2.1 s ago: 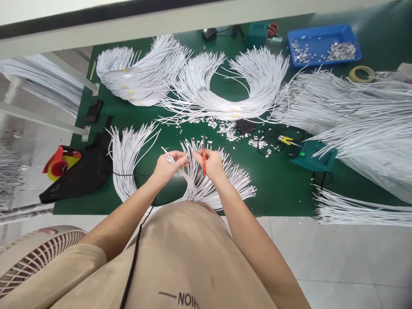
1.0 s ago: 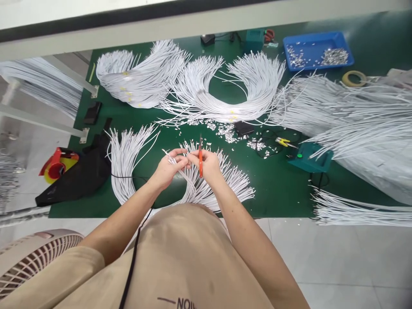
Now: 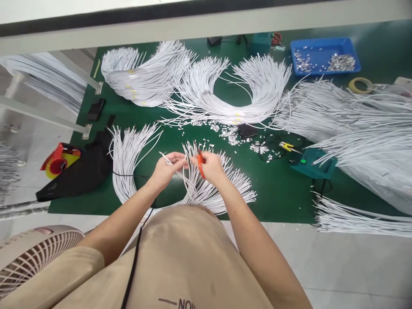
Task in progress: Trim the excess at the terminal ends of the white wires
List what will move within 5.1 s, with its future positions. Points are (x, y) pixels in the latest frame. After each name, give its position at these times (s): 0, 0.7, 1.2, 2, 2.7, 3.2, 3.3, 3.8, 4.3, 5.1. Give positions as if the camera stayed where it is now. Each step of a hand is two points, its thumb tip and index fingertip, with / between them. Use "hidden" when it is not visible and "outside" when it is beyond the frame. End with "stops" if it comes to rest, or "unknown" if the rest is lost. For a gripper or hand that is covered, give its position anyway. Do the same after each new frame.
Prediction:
orange-handled scissors: (200, 160) (194, 165) (203, 156) (204, 157) (211, 156) (195, 157) (194, 158) (198, 162) (197, 165) (206, 155)
right hand: (193, 159)/(193, 162) (194, 165)/(197, 169) (190, 154)/(190, 155) (196, 153)/(194, 155) (204, 150)/(203, 148) (192, 155)/(190, 157) (192, 156)/(190, 157) (197, 161)/(198, 164) (195, 164)/(199, 167) (194, 152)/(191, 153)

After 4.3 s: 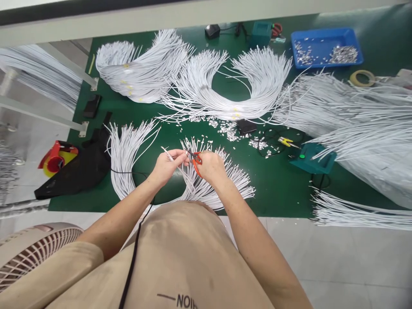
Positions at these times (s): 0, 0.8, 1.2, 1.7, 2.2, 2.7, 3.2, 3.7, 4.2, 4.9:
orange-handled scissors: (195, 160) (204, 151) (203, 152) (198, 152) (187, 153) (199, 150) (196, 159) (193, 160) (197, 160) (203, 153)
right hand: (193, 160)/(197, 163) (191, 147)/(188, 148) (191, 147)/(189, 149) (190, 148)/(188, 149) (184, 152)/(184, 153) (187, 145)/(185, 149) (194, 157)/(196, 160) (191, 159)/(195, 162) (194, 159)/(195, 162) (192, 146)/(190, 151)

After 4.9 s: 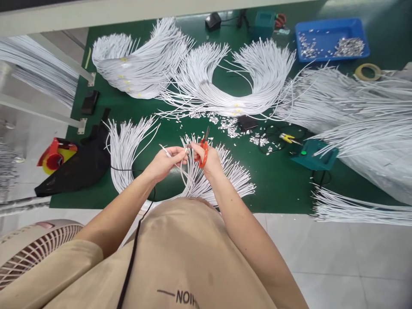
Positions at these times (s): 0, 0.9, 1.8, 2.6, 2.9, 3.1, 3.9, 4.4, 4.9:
orange-handled scissors: (204, 149) (184, 157) (201, 150) (194, 159) (202, 150) (201, 150) (206, 150) (178, 152) (182, 149)
small bunch of white wires: (180, 165) (175, 158) (178, 164) (179, 166) (179, 166) (180, 166) (179, 165) (172, 157) (177, 158)
left hand: (188, 152)/(188, 154) (192, 164)/(190, 154) (190, 157)/(186, 154) (187, 154)/(187, 154) (188, 156)/(186, 153) (189, 157)/(187, 154) (187, 154)/(190, 155) (186, 159)/(184, 158) (184, 157)/(182, 146)
right hand: (193, 142)/(190, 147) (180, 155)/(182, 157) (188, 148)/(187, 150) (195, 159)/(198, 163) (192, 149)/(190, 149) (190, 149)/(188, 148) (193, 143)/(191, 149) (176, 150)/(177, 153) (177, 148)/(178, 151)

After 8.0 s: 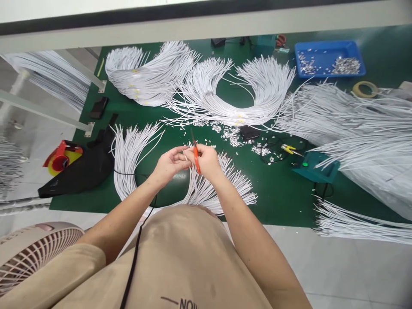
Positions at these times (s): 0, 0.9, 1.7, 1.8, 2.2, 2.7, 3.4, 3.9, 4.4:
orange-handled scissors: (196, 154) (199, 161) (203, 154) (204, 154) (203, 155) (200, 155) (199, 161) (200, 163) (207, 156)
small bunch of white wires: (187, 164) (185, 169) (184, 169) (184, 169) (186, 171) stops
left hand: (191, 163)/(189, 149) (190, 161)/(188, 157) (189, 160)/(187, 158) (189, 160)/(187, 158) (189, 159)/(190, 159) (189, 158)/(190, 154) (189, 157)/(189, 162) (188, 157)/(189, 161) (192, 158)/(193, 159)
right hand: (186, 151)/(186, 156) (199, 162)/(202, 164) (192, 153)/(191, 153) (193, 153)/(191, 154) (194, 151)/(193, 154) (190, 150)/(187, 151) (201, 159)/(203, 161) (201, 162)/(204, 165) (196, 154)/(195, 156)

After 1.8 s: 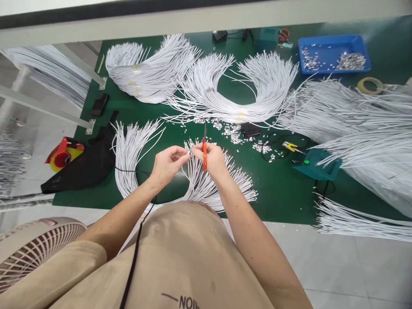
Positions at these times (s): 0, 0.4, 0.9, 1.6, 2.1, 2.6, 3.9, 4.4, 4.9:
orange-handled scissors: (205, 150) (204, 152) (200, 151) (200, 158) (201, 160) (208, 153) (266, 215) stops
curved bundle of white wires: (207, 189) (207, 189) (207, 189) (207, 189) (207, 189) (207, 189) (205, 190) (188, 189) (193, 198)
left hand: (190, 156)/(188, 154) (190, 155)/(190, 155) (190, 154)/(191, 150) (190, 153)/(190, 158) (189, 153)/(190, 157) (193, 155)/(194, 156) (216, 204)/(218, 189) (203, 184)/(203, 176) (217, 199)/(216, 194)
right hand: (194, 149)/(192, 150) (194, 148)/(194, 151) (191, 146)/(188, 147) (202, 156)/(204, 157) (202, 158)/(205, 161) (197, 151)/(196, 153) (267, 214)/(265, 216) stops

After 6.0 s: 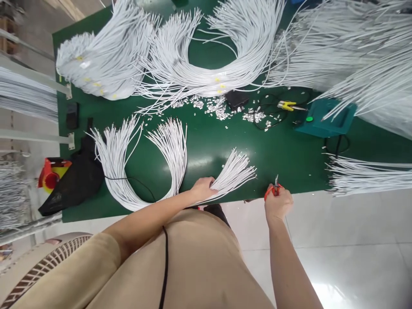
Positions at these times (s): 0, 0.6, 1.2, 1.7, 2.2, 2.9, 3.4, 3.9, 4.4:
orange-handled scissors: (274, 189) (275, 189) (228, 176) (211, 173) (212, 156) (197, 120) (198, 120) (196, 127) (198, 126)
left hand: (217, 192)/(216, 184) (218, 188)/(215, 183) (194, 155)/(195, 150) (175, 122)/(177, 124) (185, 116)/(185, 118) (188, 118)/(189, 113) stops
right hand: (271, 186)/(273, 194) (271, 186)/(273, 194) (226, 172)/(227, 176) (214, 171)/(215, 173) (209, 153)/(211, 159) (191, 116)/(190, 118) (193, 117)/(192, 120) (197, 125)/(199, 128) (197, 124)/(202, 129)

